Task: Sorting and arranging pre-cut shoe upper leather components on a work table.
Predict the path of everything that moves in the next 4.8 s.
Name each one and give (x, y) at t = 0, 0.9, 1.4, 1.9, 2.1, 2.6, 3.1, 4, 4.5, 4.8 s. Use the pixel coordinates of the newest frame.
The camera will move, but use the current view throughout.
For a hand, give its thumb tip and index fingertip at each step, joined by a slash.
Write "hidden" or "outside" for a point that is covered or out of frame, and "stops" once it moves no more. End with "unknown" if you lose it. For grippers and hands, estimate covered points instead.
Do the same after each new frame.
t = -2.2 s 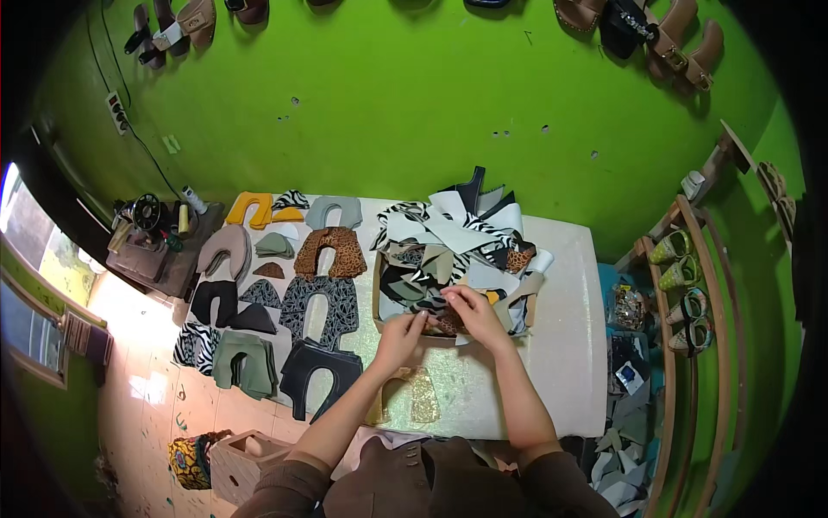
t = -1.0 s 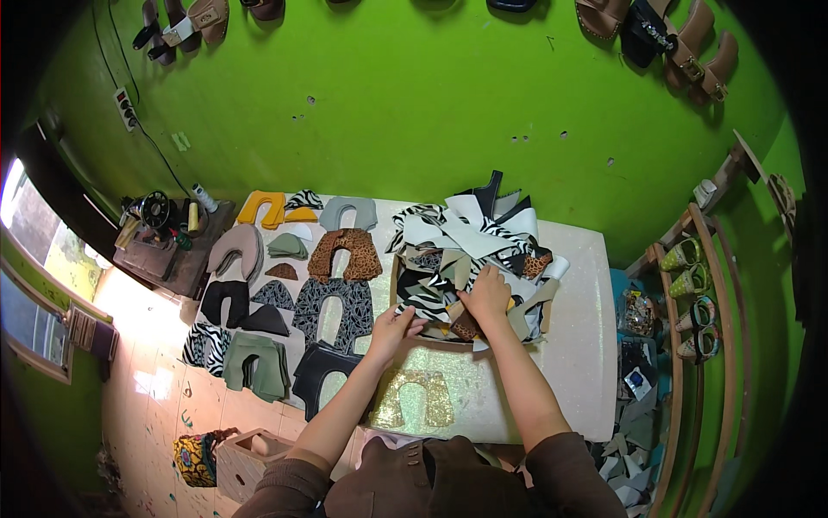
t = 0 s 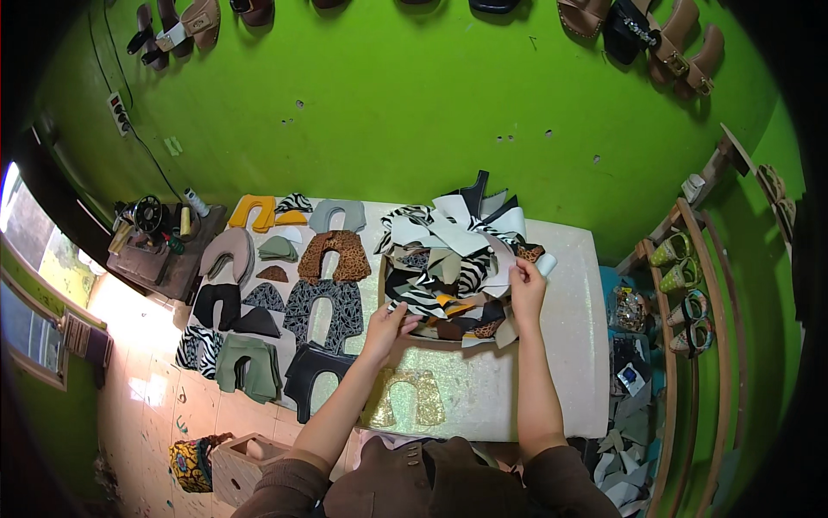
zebra-print U-shaped upper: (417, 298) (402, 294) (407, 293) (412, 296) hidden hidden hidden (448, 279) (446, 296) (441, 322)
zebra-print U-shaped upper: (474, 272) (451, 297) (455, 309) (477, 271) (479, 265) (450, 290) (397, 276) (425, 324) (436, 312) (435, 329)
left hand: (404, 303)/(410, 304) (383, 296)/(389, 293) (387, 300)/(394, 299) (398, 305)/(404, 302) (420, 307)/(400, 282) (439, 314)/(440, 304) (381, 285)/(383, 276) (403, 292)/(408, 289) (418, 310)/(420, 296) (437, 323)/(434, 308)
right hand: (512, 268)/(514, 261) (466, 319)/(466, 292) (467, 326)/(469, 302) (475, 291)/(481, 290) (483, 268)/(482, 268) (482, 262)/(483, 264) (453, 302)/(450, 282) (465, 288)/(463, 288) (472, 302)/(469, 308) (464, 307)/(462, 315)

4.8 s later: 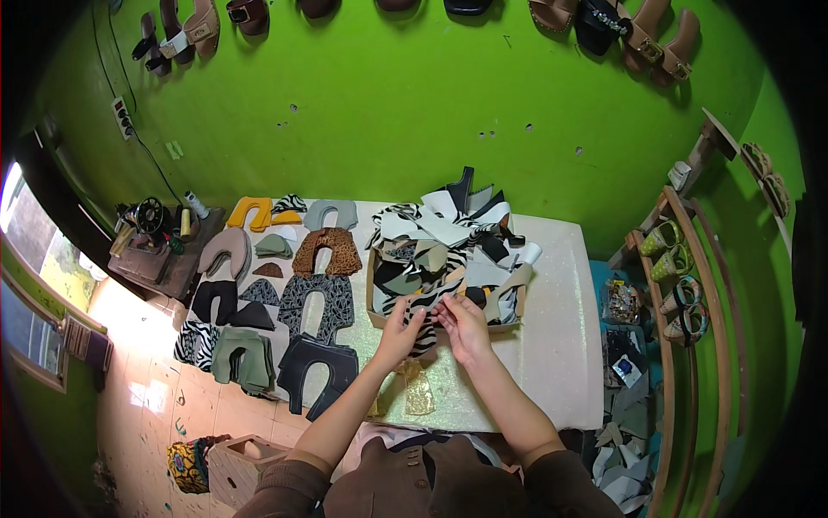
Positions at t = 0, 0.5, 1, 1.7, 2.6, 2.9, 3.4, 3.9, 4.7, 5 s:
zebra-print U-shaped upper: (427, 308) (428, 315) (418, 315) (359, 331) (217, 326) (205, 337) stops
zebra-print U-shaped upper: (422, 316) (422, 319) (418, 318) (360, 333) (217, 328) (205, 338) (202, 338) stops
left hand: (424, 309)/(421, 296) (418, 313)/(422, 318) (393, 311)/(397, 316) (345, 352)/(352, 343) (207, 339)/(205, 332) (193, 341)/(190, 336) (196, 343)/(186, 330) (202, 344)/(191, 327) (274, 350)/(275, 337) (354, 382)/(360, 367)
right hand: (449, 293)/(448, 301) (453, 307)/(464, 287) (443, 325)/(438, 320) (388, 350)/(386, 341) (244, 350)/(252, 325) (222, 351)/(223, 330) (221, 352)/(222, 339) (215, 361)/(212, 346) (277, 364)/(278, 349) (378, 383)/(374, 363)

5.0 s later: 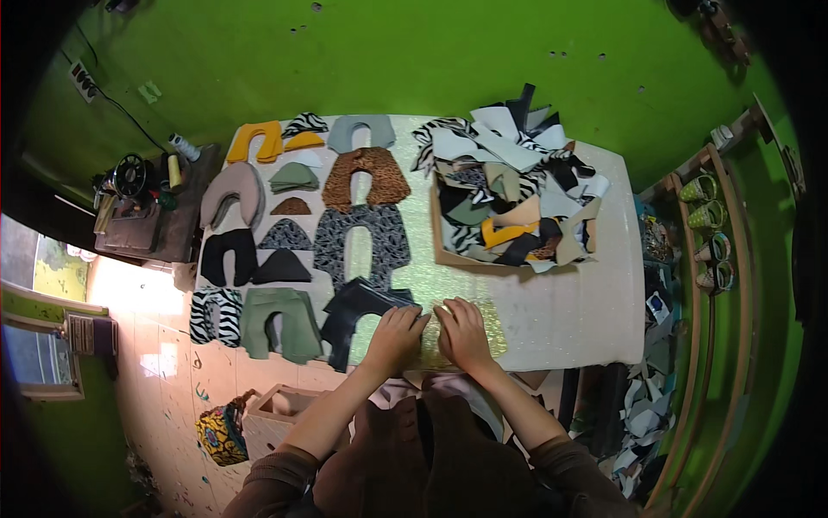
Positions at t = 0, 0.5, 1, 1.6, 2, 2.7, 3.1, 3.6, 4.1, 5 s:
stack of black leather uppers: (358, 312) (358, 312) (384, 321) (379, 314) (376, 315) (365, 314) stops
leopard-print brown upper: (547, 243) (547, 243) (547, 243) (547, 243) (547, 243) (547, 243) hidden hidden hidden (559, 232)
small black leather piece: (520, 249) (520, 249) (520, 249) (520, 249) (520, 249) (520, 249) (520, 249) (552, 209) (588, 186) hidden
left hand: (419, 330)/(424, 313) (456, 313)/(454, 291) (379, 313)/(387, 284) (372, 312)/(369, 280) (370, 312)/(365, 277) (467, 269)/(466, 250) (515, 245)/(512, 234) (544, 233)/(532, 203) (554, 238)/(557, 237) (492, 235)/(486, 218)
right hand: (445, 328)/(440, 306) (471, 315)/(467, 298) (408, 328)/(414, 293) (390, 317)/(400, 282) (390, 312)/(401, 286) (493, 264)/(490, 252) (538, 241)/(539, 228) (554, 207)/(549, 203) (576, 189)/(581, 173) (554, 219)/(539, 210)

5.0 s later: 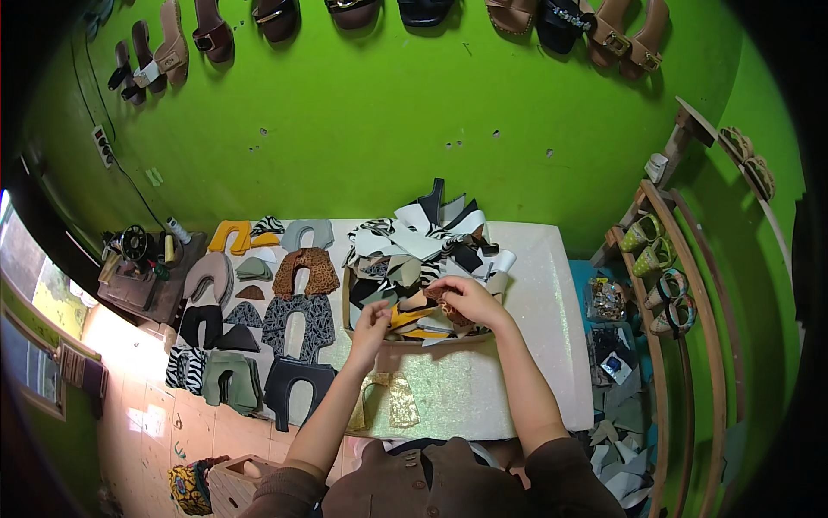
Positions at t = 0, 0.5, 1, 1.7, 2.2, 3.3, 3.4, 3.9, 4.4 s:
leopard-print brown upper: (448, 307) (436, 311) (447, 287) (414, 272) (414, 251) (424, 277) (423, 279) (408, 300) (405, 304)
leopard-print brown upper: hidden hidden (481, 236) (481, 236) (475, 231) (429, 273) (429, 276) (432, 291) (428, 312)
left hand: (393, 316)/(392, 302) (421, 326)/(429, 309) (414, 302)/(435, 295) (399, 271)/(403, 268) (412, 249)/(412, 241) (425, 264)/(429, 267) (427, 268)/(432, 271) (407, 273)/(420, 281) (380, 268)/(419, 281)
right hand: (445, 297)/(430, 290) (435, 294)/(422, 292) (448, 283)/(436, 277) (500, 222)/(496, 218) (481, 221)/(479, 221) (466, 255)/(476, 233) (455, 263)/(461, 243) (449, 280)/(455, 274) (423, 303)/(428, 295)

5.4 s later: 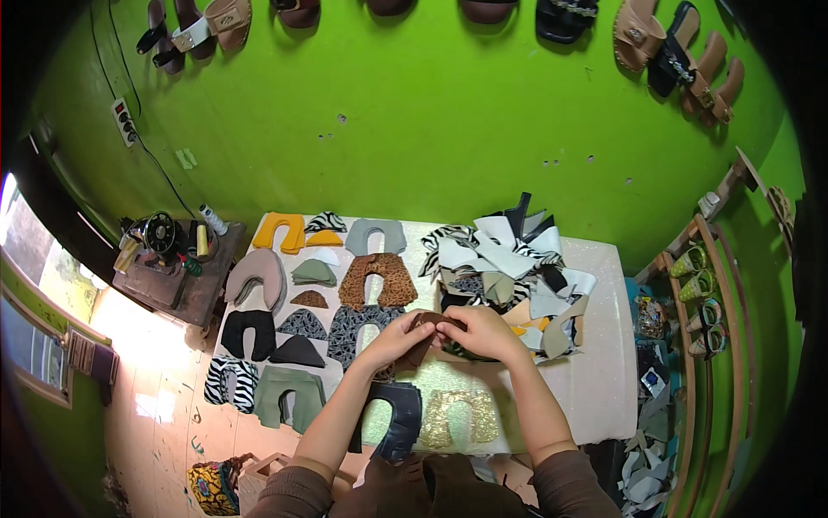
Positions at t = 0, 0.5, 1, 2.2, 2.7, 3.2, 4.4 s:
leopard-print brown upper: (426, 329) (357, 315) (370, 291) (382, 268) stops
leopard-print brown upper: (430, 326) (362, 313) (371, 289) (382, 266) stops
yellow upper with tan backing: (503, 332) (503, 332) (503, 332) (503, 332) (503, 332) (503, 332) (489, 312)
left hand: (431, 321)/(437, 320) (354, 303)/(360, 309) (346, 283)/(356, 286) (376, 291)/(372, 269) (422, 337)/(427, 323) (487, 347)/(488, 339) (475, 321)/(476, 318)
right hand: (441, 330)/(451, 326) (372, 330)/(370, 323) (391, 294)/(393, 285) (383, 291)/(390, 269) (444, 350)/(438, 334) (514, 345)/(506, 338) (520, 338)/(514, 327)

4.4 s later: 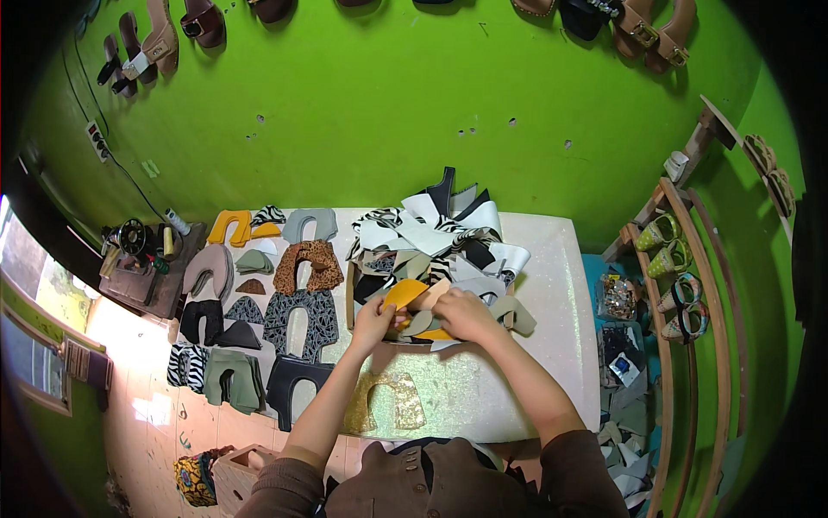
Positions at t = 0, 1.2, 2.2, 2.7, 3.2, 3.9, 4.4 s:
yellow upper with tan backing: (406, 293) (382, 284) (387, 302) (408, 303) (416, 304) (371, 303) (377, 267)
left hand: (393, 303)/(397, 299) (370, 298)/(374, 294) (373, 308)/(362, 291) (382, 291)/(380, 277) (401, 293)/(409, 285) (354, 275)/(370, 273) (353, 267)/(366, 257)
right hand: (446, 320)/(439, 309) (482, 270)/(486, 257) (425, 317)/(430, 313) (451, 257)/(451, 264) (425, 298)/(424, 292) (426, 326)/(428, 320) (479, 260)/(479, 259)

